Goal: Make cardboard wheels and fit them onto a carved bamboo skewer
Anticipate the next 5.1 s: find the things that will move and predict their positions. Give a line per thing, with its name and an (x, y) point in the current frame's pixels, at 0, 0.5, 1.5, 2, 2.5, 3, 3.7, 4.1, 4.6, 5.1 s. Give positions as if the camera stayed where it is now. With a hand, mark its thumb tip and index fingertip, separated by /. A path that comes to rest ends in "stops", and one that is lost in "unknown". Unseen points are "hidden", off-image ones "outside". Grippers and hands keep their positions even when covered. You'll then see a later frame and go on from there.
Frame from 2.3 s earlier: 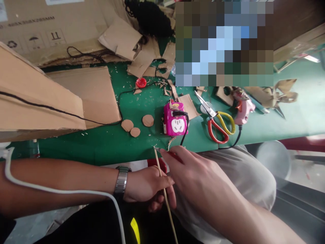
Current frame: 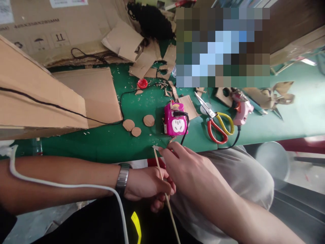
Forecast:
red utility knife: (172, 153) (168, 153) (171, 155) (167, 153) (168, 154) (166, 152) (165, 153) (165, 152) (167, 155) (168, 156)
left hand: (175, 196)/(172, 190) (177, 197)/(173, 188) (176, 196)/(169, 197) (174, 193)/(175, 193) (173, 193)/(173, 193) (179, 199)/(178, 204) (175, 198)/(176, 194) (174, 197)/(175, 197) (191, 191)/(176, 189) (191, 196)/(179, 193)
right hand: (172, 165)/(166, 163) (174, 162)/(171, 165) (169, 169)/(163, 163) (169, 163)/(170, 167) (170, 169)/(165, 164) (167, 168)/(162, 157) (169, 162)/(162, 158) (167, 163)/(165, 162) stops

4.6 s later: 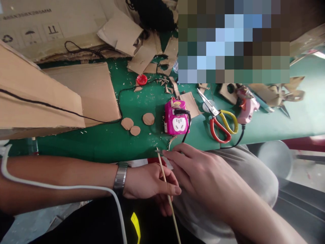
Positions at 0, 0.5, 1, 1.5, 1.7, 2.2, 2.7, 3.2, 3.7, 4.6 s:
left hand: (192, 194)/(177, 190) (191, 199)/(179, 194) (192, 195)/(177, 191) (189, 197)/(177, 193) (190, 197)/(177, 194) (191, 200)/(178, 192) (183, 192)/(173, 180) (177, 196)/(174, 182) (179, 196)/(173, 185) (190, 199)/(174, 182)
right hand: (173, 164)/(167, 162) (173, 170)/(166, 164) (175, 162)/(167, 161) (172, 173)/(163, 162) (172, 174)/(163, 161) (178, 155)/(169, 155) (174, 160)/(173, 167) (176, 162)/(169, 159) (172, 168)/(165, 160) (175, 165)/(169, 162)

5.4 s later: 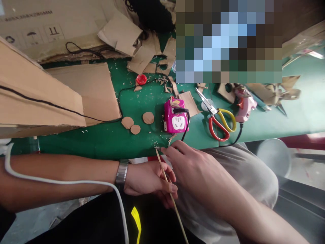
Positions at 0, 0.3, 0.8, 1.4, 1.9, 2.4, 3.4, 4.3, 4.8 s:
left hand: (184, 194)/(173, 180) (184, 193)/(173, 179) (177, 190)/(173, 178) (178, 192)/(172, 179) (174, 189)/(171, 175) (171, 191)/(171, 178) (176, 197)/(172, 183) (175, 192)/(170, 178) (173, 193)/(170, 177)
right hand: (173, 168)/(171, 165) (174, 164)/(167, 158) (172, 160)/(168, 159) (174, 162)/(167, 159) (172, 161)/(165, 160) (173, 166)/(165, 161) (170, 167)/(167, 163) (173, 162)/(168, 162) (175, 159)/(168, 159)

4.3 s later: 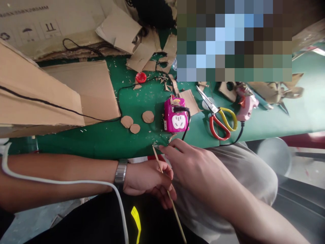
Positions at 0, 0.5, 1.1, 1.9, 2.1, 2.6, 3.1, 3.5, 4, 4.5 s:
left hand: (175, 192)/(170, 177) (173, 193)/(170, 176) (172, 193)/(171, 177) (172, 194)/(172, 186) (173, 195)/(173, 196) (170, 189)/(172, 192) (173, 193)/(173, 196) (170, 187)/(172, 176) (167, 188)/(168, 185) (164, 186)/(168, 184)
right hand: (173, 161)/(168, 161) (175, 158)/(168, 158) (174, 163)/(168, 162) (171, 168)/(163, 162) (168, 167)/(163, 162) (168, 158)/(165, 159) (167, 162)/(161, 158) (169, 158)/(164, 156) (168, 156)/(165, 160) (166, 154)/(167, 158)

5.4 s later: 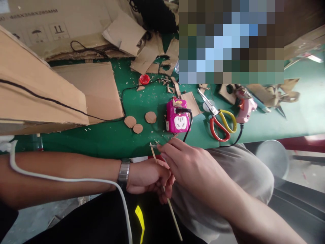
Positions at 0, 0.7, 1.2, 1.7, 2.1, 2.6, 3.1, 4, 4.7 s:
red utility knife: (164, 148) (163, 147) (163, 148) (162, 148) (162, 142) (220, 113) (230, 108) (233, 109) (233, 109)
cardboard disc: (131, 121) (131, 121) (131, 121) (131, 121) (131, 121) (131, 121) (131, 121) (131, 121) (166, 116)
right hand: (170, 155)/(168, 163) (168, 157)/(163, 158) (163, 168)/(160, 159) (163, 161)/(159, 160) (165, 150)/(159, 147) (210, 112)/(210, 96) (218, 106)/(223, 93) (149, 130)/(138, 123) (161, 118)/(154, 106)

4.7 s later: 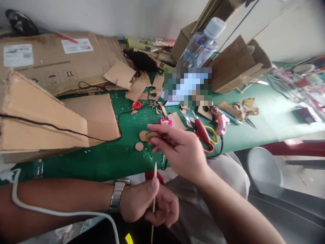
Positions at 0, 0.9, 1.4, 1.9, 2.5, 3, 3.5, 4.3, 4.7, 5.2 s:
bamboo skewer: (154, 203) (154, 198) (151, 184) (150, 185) (149, 185) (148, 183) (148, 183) (146, 185) (146, 186) (147, 182)
cardboard disc: (143, 136) (153, 134) (161, 133) (166, 147) (165, 146) (163, 143) (163, 142) (160, 147) stops
cardboard disc: (153, 136) (118, 143) stops
left hand: (157, 169)/(167, 224) (159, 172)/(166, 219) (157, 172)/(170, 195) (159, 166)/(168, 178) (158, 162)/(165, 176) (156, 158)/(160, 172) (158, 157)/(159, 173) (156, 158)/(156, 176) stops
right hand: (150, 138)/(144, 128) (139, 141)/(134, 135) (165, 138)/(156, 125) (173, 142)/(160, 136) (172, 141)/(160, 135) (164, 147)/(158, 133) (161, 146)/(157, 138) (161, 151)/(155, 143) stops

